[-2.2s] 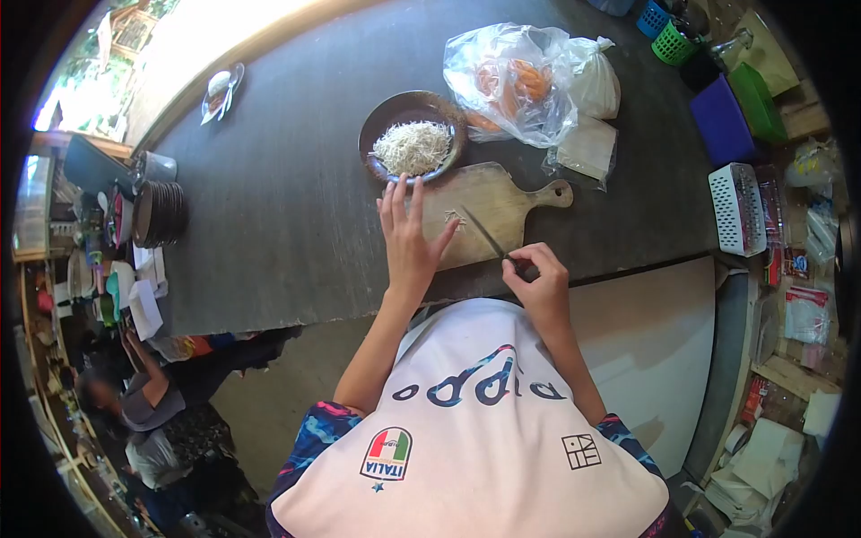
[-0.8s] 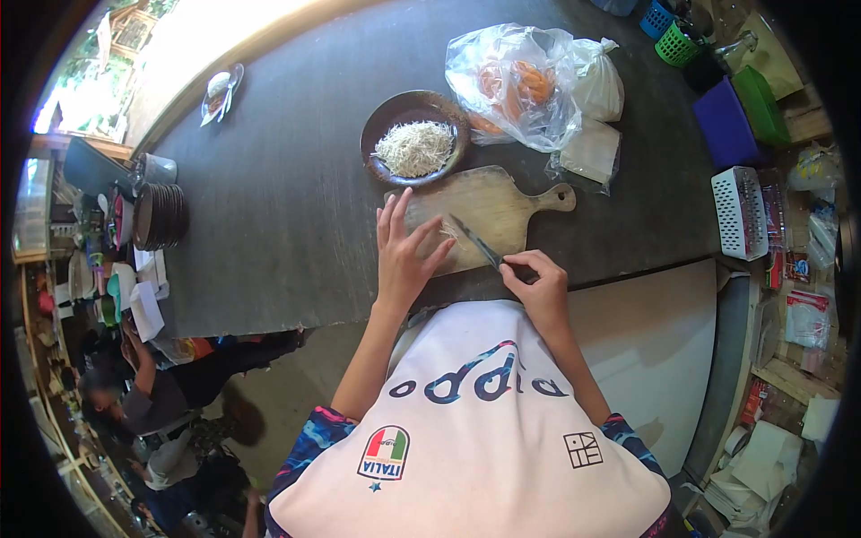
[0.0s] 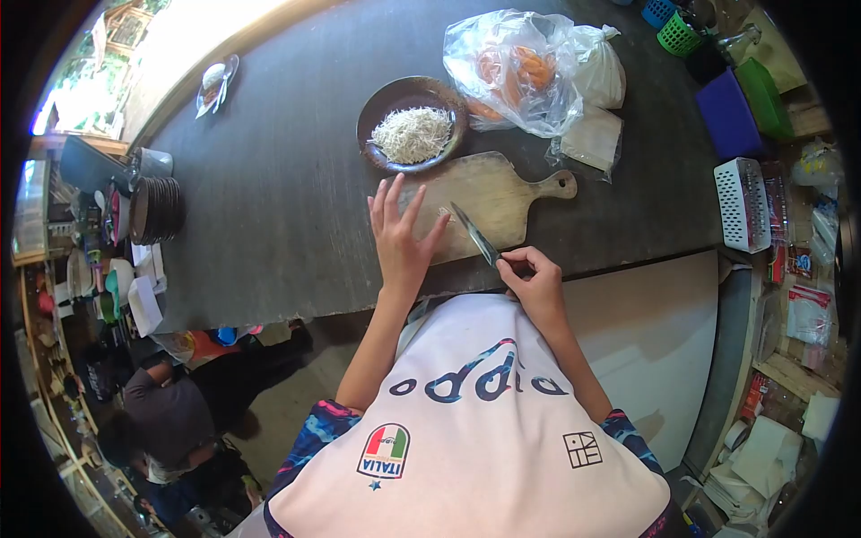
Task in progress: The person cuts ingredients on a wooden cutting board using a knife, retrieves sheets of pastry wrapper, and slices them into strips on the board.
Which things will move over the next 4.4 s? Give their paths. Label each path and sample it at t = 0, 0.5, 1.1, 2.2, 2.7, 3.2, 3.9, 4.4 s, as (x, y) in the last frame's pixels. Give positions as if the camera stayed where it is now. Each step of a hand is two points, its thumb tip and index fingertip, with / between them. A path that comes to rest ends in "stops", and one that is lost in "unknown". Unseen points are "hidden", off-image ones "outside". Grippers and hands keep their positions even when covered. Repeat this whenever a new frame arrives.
black-handled kitchen knife: (486, 246) (484, 250) (479, 249) (481, 248) (468, 192) (489, 207) (498, 221) (498, 224)
small bunch of pastry shreds: (445, 214) (444, 215) (443, 216) (442, 215) (422, 160) hidden hidden hidden
left hand: (446, 220)/(423, 187) (436, 233)/(432, 218) (438, 224)/(433, 209) (435, 224)/(431, 211) (430, 231)/(424, 214) (441, 231)/(428, 204) (438, 242)/(451, 217) (441, 239)/(457, 214)
right hand: (499, 263)/(503, 259) (495, 263)/(498, 259) (495, 261)/(496, 255) (498, 258)/(498, 253) (483, 199)/(484, 193) (507, 219)/(510, 212) (512, 232)/(514, 226) (513, 235)/(514, 228)

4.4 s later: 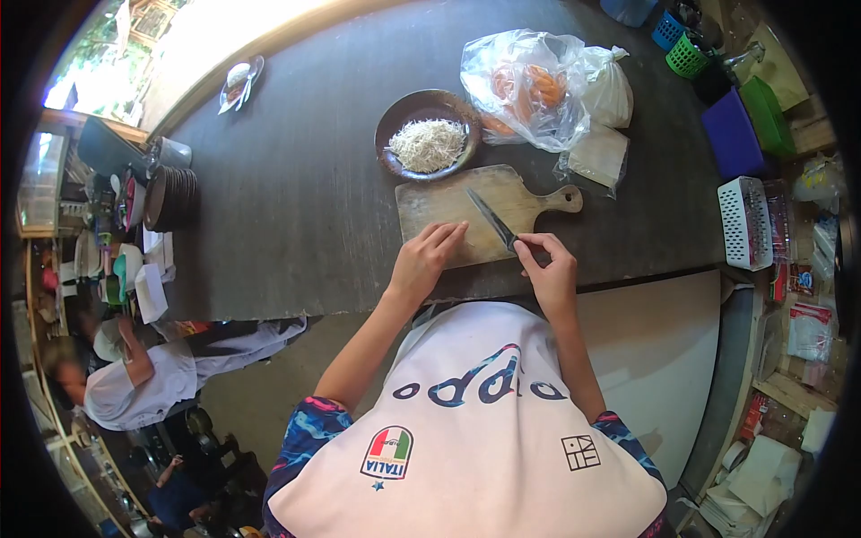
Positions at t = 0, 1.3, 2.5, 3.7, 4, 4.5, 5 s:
black-handled kitchen knife: (504, 233) (492, 259) (518, 224) (621, 205) (624, 170) (621, 165) (626, 171)
left hand: (449, 246)/(466, 222) (453, 238)/(455, 226) (453, 236)/(452, 230) (585, 204)/(592, 190) (601, 181)/(609, 167) (599, 178)/(610, 174) (596, 176)/(604, 174)
right hand: (519, 244)/(521, 238) (507, 272)/(511, 269) (527, 240)/(533, 231) (600, 224)/(614, 230) (609, 189)/(628, 189) stops

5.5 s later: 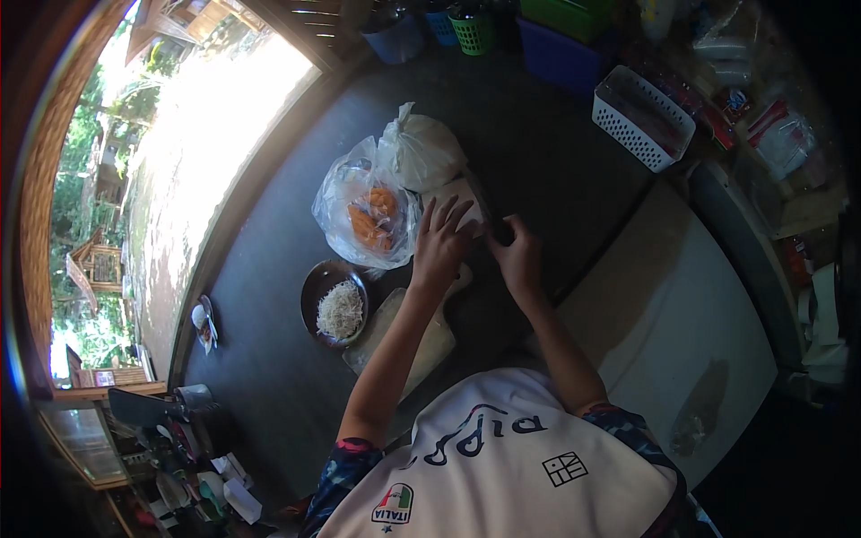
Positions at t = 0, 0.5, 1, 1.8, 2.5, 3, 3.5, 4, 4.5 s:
black-handled kitchen knife: (487, 206) (486, 206) (484, 207) (479, 231) (491, 219) (490, 224) (472, 160) (449, 306) (439, 322)
square pastry wrapper sheet: hidden hidden hidden (465, 255) (461, 257) (412, 276) (377, 324) (397, 345) (397, 344)
square pastry wrapper sheet: hidden hidden hidden hidden hidden (461, 270) (437, 201) (449, 213) (449, 213)
left hand: (469, 240)/(473, 226) (470, 236)/(472, 223) (469, 241)/(470, 232) (456, 251)/(452, 244) (444, 259)/(442, 248) (380, 270)/(383, 267) (358, 327)/(357, 321) (433, 361)/(406, 336) (436, 351)/(378, 333)
right hand: (485, 229)/(498, 221) (486, 229)/(498, 222) (483, 231)/(496, 223) (470, 264)/(494, 254) (473, 250)/(489, 247) (467, 264)/(489, 265) (451, 203)/(470, 204) (457, 323)/(465, 311) (439, 335)/(438, 311)

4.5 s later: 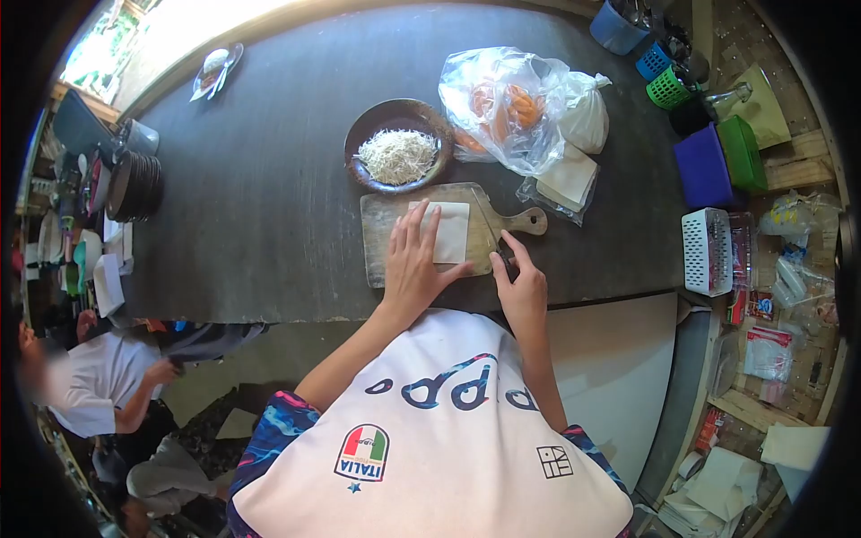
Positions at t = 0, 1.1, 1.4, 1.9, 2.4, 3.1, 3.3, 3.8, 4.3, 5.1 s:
black-handled kitchen knife: (499, 245) (454, 237) (442, 243) (430, 240) (427, 238) (427, 240) (429, 241) (434, 252) (438, 259) (441, 260)
square pastry wrapper sheet: (439, 231) (419, 236) stops
left hand: (468, 266)/(436, 207) (425, 265)/(413, 220) (412, 268)/(411, 225) (417, 260)/(412, 218) (416, 260)/(412, 218) (402, 227)/(415, 201) (406, 222)/(419, 197) (409, 228)/(425, 212) (408, 230)/(423, 213) (392, 232)/(399, 214)
right hand: (493, 255)/(504, 235) (458, 257)/(455, 228) (447, 270)/(444, 239) (433, 270)/(431, 237) (429, 269)/(425, 234) (441, 277)/(429, 229) (443, 280)/(431, 234) (443, 286)/(436, 247) (449, 297)/(444, 258) (448, 300)/(443, 259)

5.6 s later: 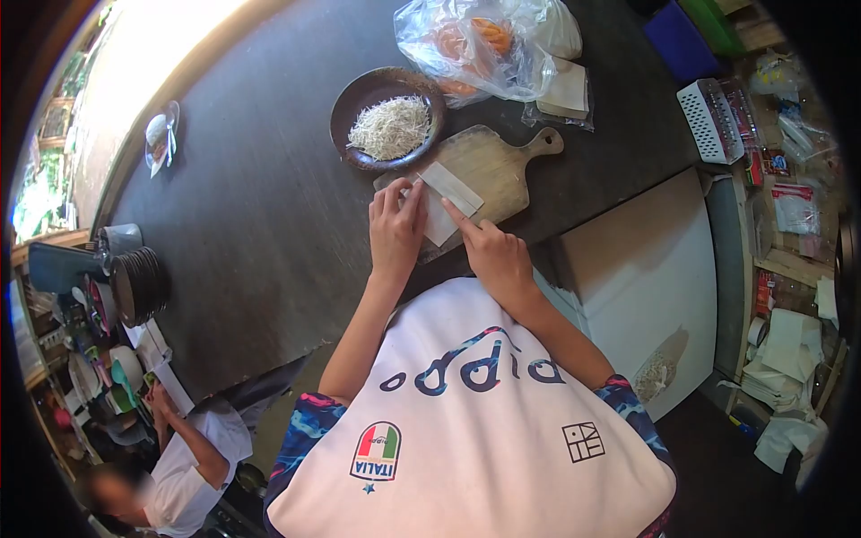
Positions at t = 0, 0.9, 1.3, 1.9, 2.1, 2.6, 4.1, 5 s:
black-handled kitchen knife: (447, 203) (462, 218) (479, 231) (470, 218) (444, 214) (441, 211) (471, 231) (434, 219)
left hand: (420, 205)/(420, 183) (432, 200)/(429, 179) (432, 200)/(429, 180) (417, 208)/(415, 191) (416, 208)/(414, 191) (415, 210)/(412, 191) (407, 212)/(406, 193) (408, 215)/(406, 200)
right hand: (466, 235)/(444, 198) (485, 251)/(464, 214) (503, 266)/(480, 229) (486, 251)/(468, 215) (464, 245)/(442, 210) (463, 242)/(439, 208) (490, 264)/(472, 226) (453, 250)/(431, 216)

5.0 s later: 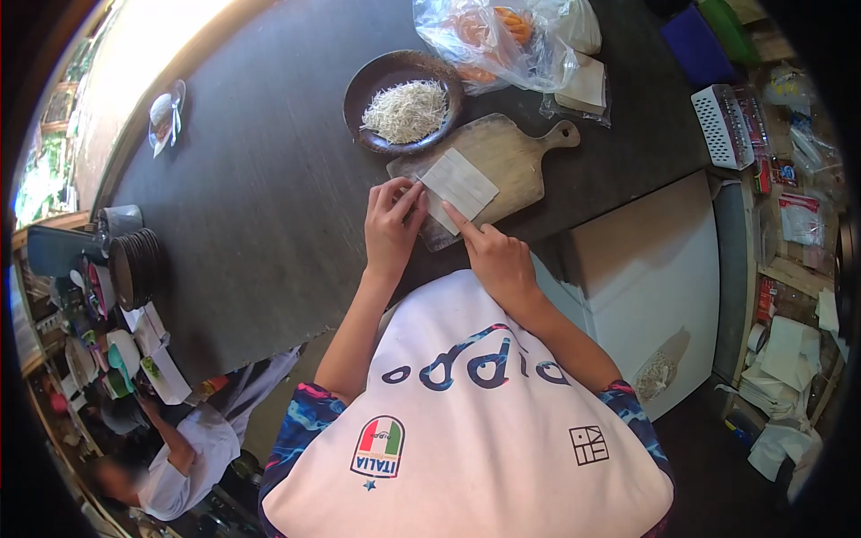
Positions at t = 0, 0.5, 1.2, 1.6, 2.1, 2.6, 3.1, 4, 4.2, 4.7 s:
black-handled kitchen knife: (448, 206) (447, 208) (464, 222) (495, 249) (445, 214) (443, 216) (445, 218) (462, 235) (468, 242) (494, 267)
left hand: (422, 201)/(421, 185) (422, 198)/(427, 181) (427, 202)/(429, 183) (427, 201)/(428, 182) (410, 202)/(410, 192) (410, 201)/(410, 192) (414, 198)/(417, 184) (436, 222)/(441, 202) stops
right hand: (466, 238)/(445, 202) (476, 240)/(447, 200) (486, 256)/(465, 217) (517, 285)/(498, 247) (464, 244)/(443, 210) (464, 246)/(441, 210) (469, 253)/(447, 215) (488, 274)/(465, 233) (491, 280)/(471, 240) (512, 298)/(500, 259)

